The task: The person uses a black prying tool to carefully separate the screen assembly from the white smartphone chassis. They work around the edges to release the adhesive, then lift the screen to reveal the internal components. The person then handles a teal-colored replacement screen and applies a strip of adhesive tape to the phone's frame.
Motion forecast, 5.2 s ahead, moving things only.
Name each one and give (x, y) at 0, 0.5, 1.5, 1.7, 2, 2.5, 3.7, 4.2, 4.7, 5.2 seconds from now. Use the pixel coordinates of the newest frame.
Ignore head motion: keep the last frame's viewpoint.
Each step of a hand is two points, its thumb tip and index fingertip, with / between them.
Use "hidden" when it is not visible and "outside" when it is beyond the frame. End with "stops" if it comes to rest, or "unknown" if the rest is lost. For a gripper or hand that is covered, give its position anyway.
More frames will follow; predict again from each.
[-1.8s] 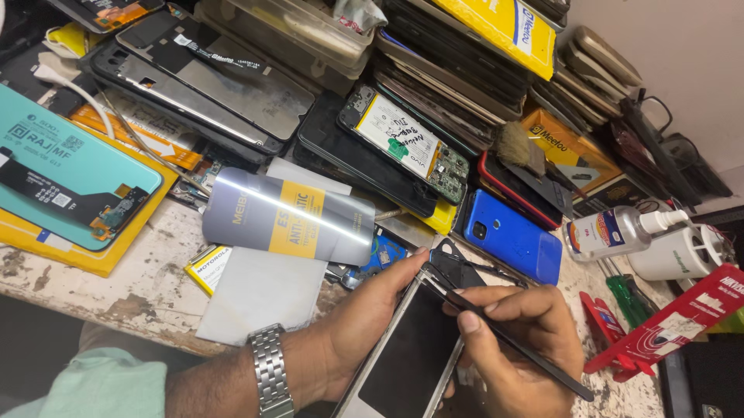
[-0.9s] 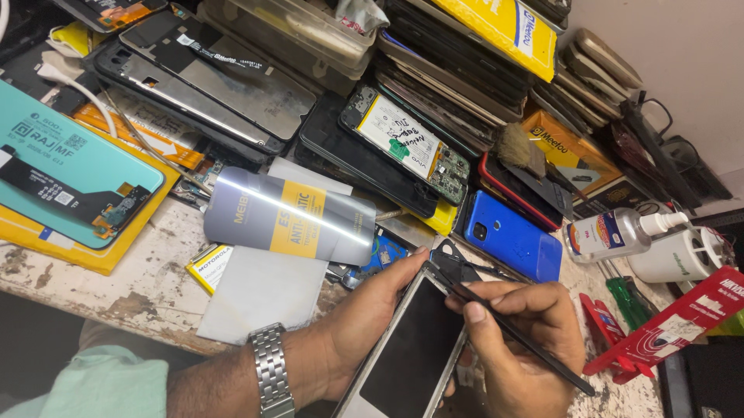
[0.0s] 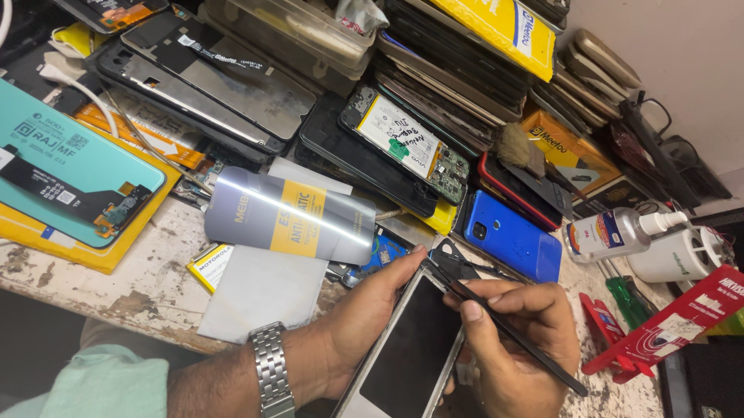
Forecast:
black tweezers (prying tool): (507, 329) (505, 332) (505, 329) (506, 334) (507, 332) (507, 334) (485, 268) (479, 284) (543, 259) (498, 276)
left hand: (421, 249)/(472, 313) (421, 251)/(466, 315) (424, 249)/(469, 318) (421, 250)/(466, 321) (424, 250)/(472, 319) (424, 249)/(473, 322) (418, 232)/(481, 331) (431, 239)/(478, 340) (433, 240)/(485, 343) (437, 244)/(478, 340)
right hand: (473, 307)/(501, 305) (473, 310)/(497, 307) (474, 309)/(501, 306) (472, 312)/(498, 307) (475, 311)/(501, 306) (473, 315)/(501, 311) (442, 285)/(449, 261) (460, 286)/(474, 267) (512, 253)/(533, 250) (453, 281)/(483, 275)

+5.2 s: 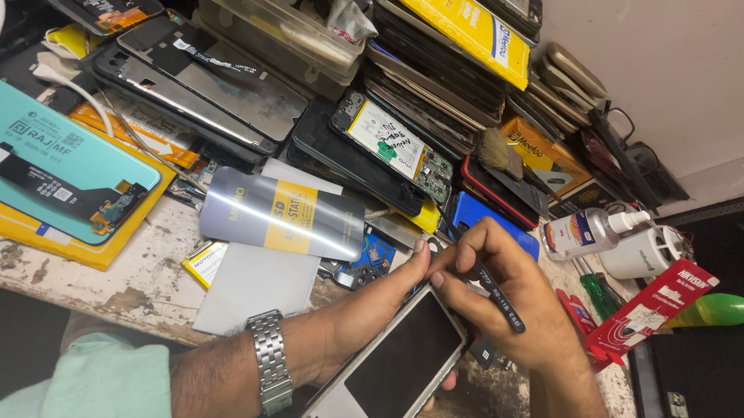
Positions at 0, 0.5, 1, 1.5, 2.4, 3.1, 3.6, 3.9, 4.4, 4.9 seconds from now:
white smartphone chassis with black panel: (391, 369) (389, 366) (390, 368) (387, 368) (420, 360) (409, 309) (412, 327) (417, 328) (418, 325) (424, 336)
black tweezers (prying tool): (481, 273) (490, 271) (489, 271) (470, 284) (526, 280) (530, 342) (510, 339) (515, 332) (510, 315) (499, 303)
left hand: (423, 243)/(463, 335) (411, 237)/(475, 271) (419, 236)/(466, 332) (414, 235)/(457, 334) (439, 231)/(485, 343) (435, 331)/(440, 278) (427, 353)/(437, 321) (433, 357)/(445, 318) (439, 350)/(448, 297) (435, 365)/(443, 313)
right hand: (439, 279)/(467, 272) (453, 281)/(474, 272) (450, 279)/(473, 272) (434, 286)/(456, 281) (486, 278)/(513, 273) (496, 327)/(524, 328) (468, 317)/(497, 334) (466, 318)/(497, 325) (460, 306)/(487, 304) (448, 286)/(479, 297)

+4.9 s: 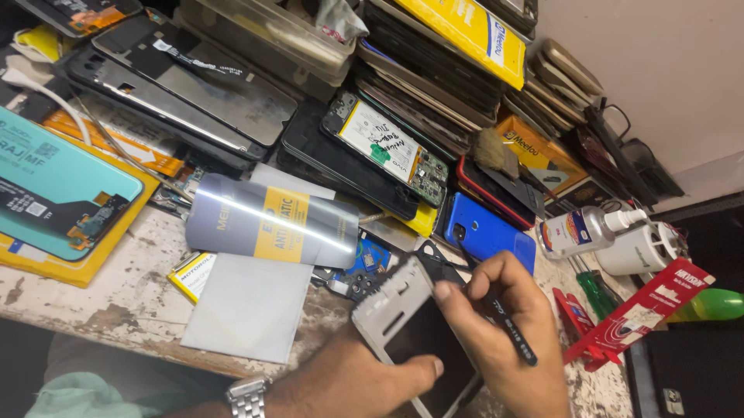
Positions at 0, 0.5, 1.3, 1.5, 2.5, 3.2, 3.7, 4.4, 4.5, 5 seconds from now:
white smartphone chassis with black panel: (421, 340) (424, 341) (453, 335) (461, 333) (424, 308) (429, 310) (411, 305) (387, 318) (391, 317) (416, 329)
black tweezers (prying tool): (496, 305) (490, 298) (559, 334) (575, 343) (518, 324) (535, 342) (499, 380) (478, 364) (493, 358) (437, 359)
left hand: (432, 370)/(440, 316) (428, 377)/(433, 320) (470, 404)/(483, 326) (454, 368)/(455, 296) (399, 350)/(383, 208) (400, 353)/(400, 225) (433, 335)/(419, 236) (337, 242)/(426, 278) (329, 233)/(424, 262) (394, 219)/(465, 274)
right hand: (445, 289)/(476, 299) (442, 267)/(471, 285) (514, 345)/(540, 351) (547, 341)/(571, 352) (495, 303)/(511, 308) (514, 330)/(531, 322) (467, 358)/(493, 349) (440, 365)/(469, 361) (450, 361)/(479, 361) (382, 398)/(417, 383)

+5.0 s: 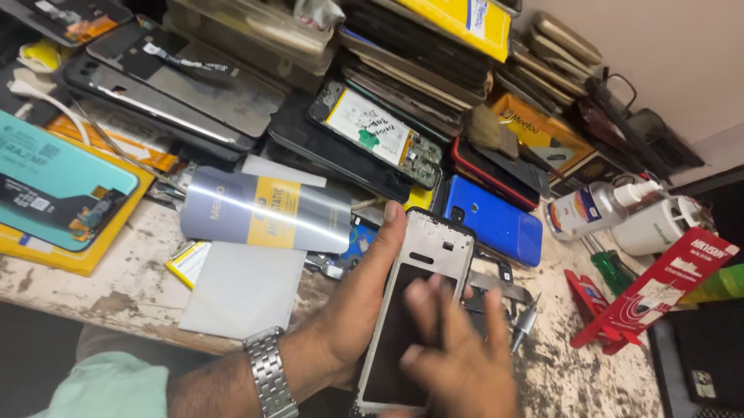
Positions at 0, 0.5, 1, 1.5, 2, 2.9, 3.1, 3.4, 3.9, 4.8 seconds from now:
white smartphone chassis with black panel: (416, 311) (419, 304) (409, 292) (408, 296) (407, 294) (417, 295) (408, 287) (416, 281) (419, 270) (400, 269)
black tweezers (prying tool): (442, 343) (426, 345) (413, 361) (413, 353) (411, 356) (439, 352) (430, 363) (473, 347) (458, 337) (565, 344)
left hand: (388, 203)/(464, 256) (382, 197)/(460, 249) (363, 196)/(442, 241) (362, 195)/(443, 253) (358, 194)/(442, 253) (353, 204)/(446, 250) (341, 200)/(439, 243) (361, 230)/(446, 246) (378, 270)/(436, 232) (343, 220)/(431, 227)
right hand: (388, 383)/(422, 367) (384, 400)/(409, 379) (376, 373)/(390, 380) (361, 385)/(387, 381) (374, 373)/(386, 379) (385, 386)/(399, 350) (371, 383)/(404, 376) (409, 348)/(457, 358) (417, 342)/(449, 347) (504, 354)/(540, 359)

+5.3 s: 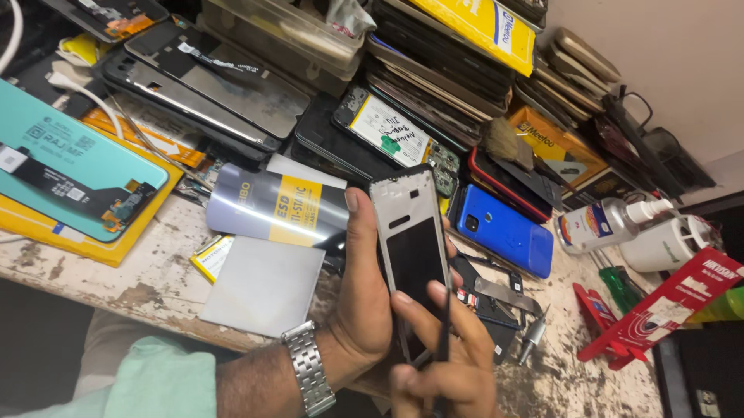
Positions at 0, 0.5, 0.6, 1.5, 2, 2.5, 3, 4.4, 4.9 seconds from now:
white smartphone chassis with black panel: (414, 265) (420, 275) (415, 273) (407, 267) (420, 249) (414, 247) (414, 239) (410, 243) (409, 243)
black tweezers (prying tool): (443, 348) (434, 348) (438, 368) (446, 359) (456, 330) (512, 355) (498, 375) (443, 379) (435, 388)
left hand: (341, 194)/(441, 230) (354, 198)/(454, 241) (348, 188)/(450, 234) (339, 182)/(439, 225) (379, 222)/(443, 227) (347, 182)/(445, 207) (341, 160)/(448, 199) (338, 166)/(439, 203) (338, 162)/(440, 201)
right hand: (404, 358)/(428, 374) (379, 373)/(407, 378) (381, 368)/(408, 356) (393, 359)/(422, 358) (409, 310)/(437, 335) (482, 352)/(507, 366) (440, 355)/(467, 394) (393, 374)/(418, 379) (390, 364)/(412, 380)

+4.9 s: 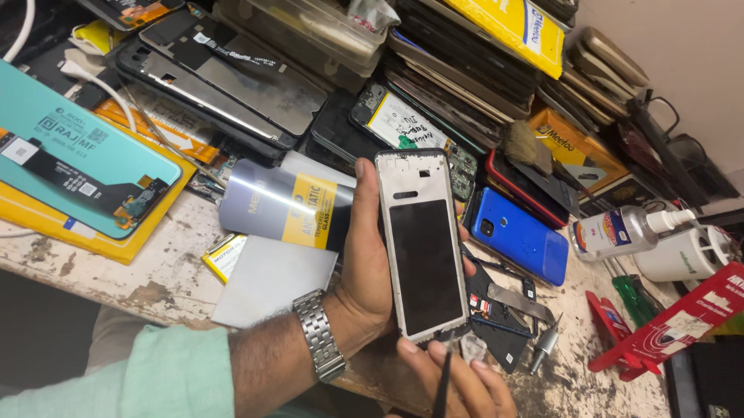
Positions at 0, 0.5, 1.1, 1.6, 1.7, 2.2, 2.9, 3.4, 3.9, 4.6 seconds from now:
white smartphone chassis with black panel: (422, 246) (425, 251) (432, 268) (435, 274) (433, 272) (433, 273) (439, 286) (443, 322) (445, 325) (441, 328)
black tweezers (prying tool): (442, 392) (483, 373) (530, 352) (525, 339) (534, 349) (554, 345) (457, 339) (533, 325) (520, 334) (517, 343)
left hand: (352, 161)/(455, 204) (355, 163)/(459, 211) (365, 176)/(471, 226) (373, 181)/(468, 222) (375, 176)/(470, 226) (370, 176)/(468, 225) (398, 182)/(482, 233) (461, 217)/(512, 266) (451, 219)/(508, 268) (463, 223)/(519, 277)
right hand: (397, 367)/(419, 384) (411, 403)/(435, 366) (485, 336)/(518, 338) (462, 329)/(511, 315) (487, 310)/(531, 313) (500, 333)/(541, 337) (412, 376)/(445, 379) (475, 358)/(497, 322) (478, 371)/(499, 337) (450, 384)/(479, 349)

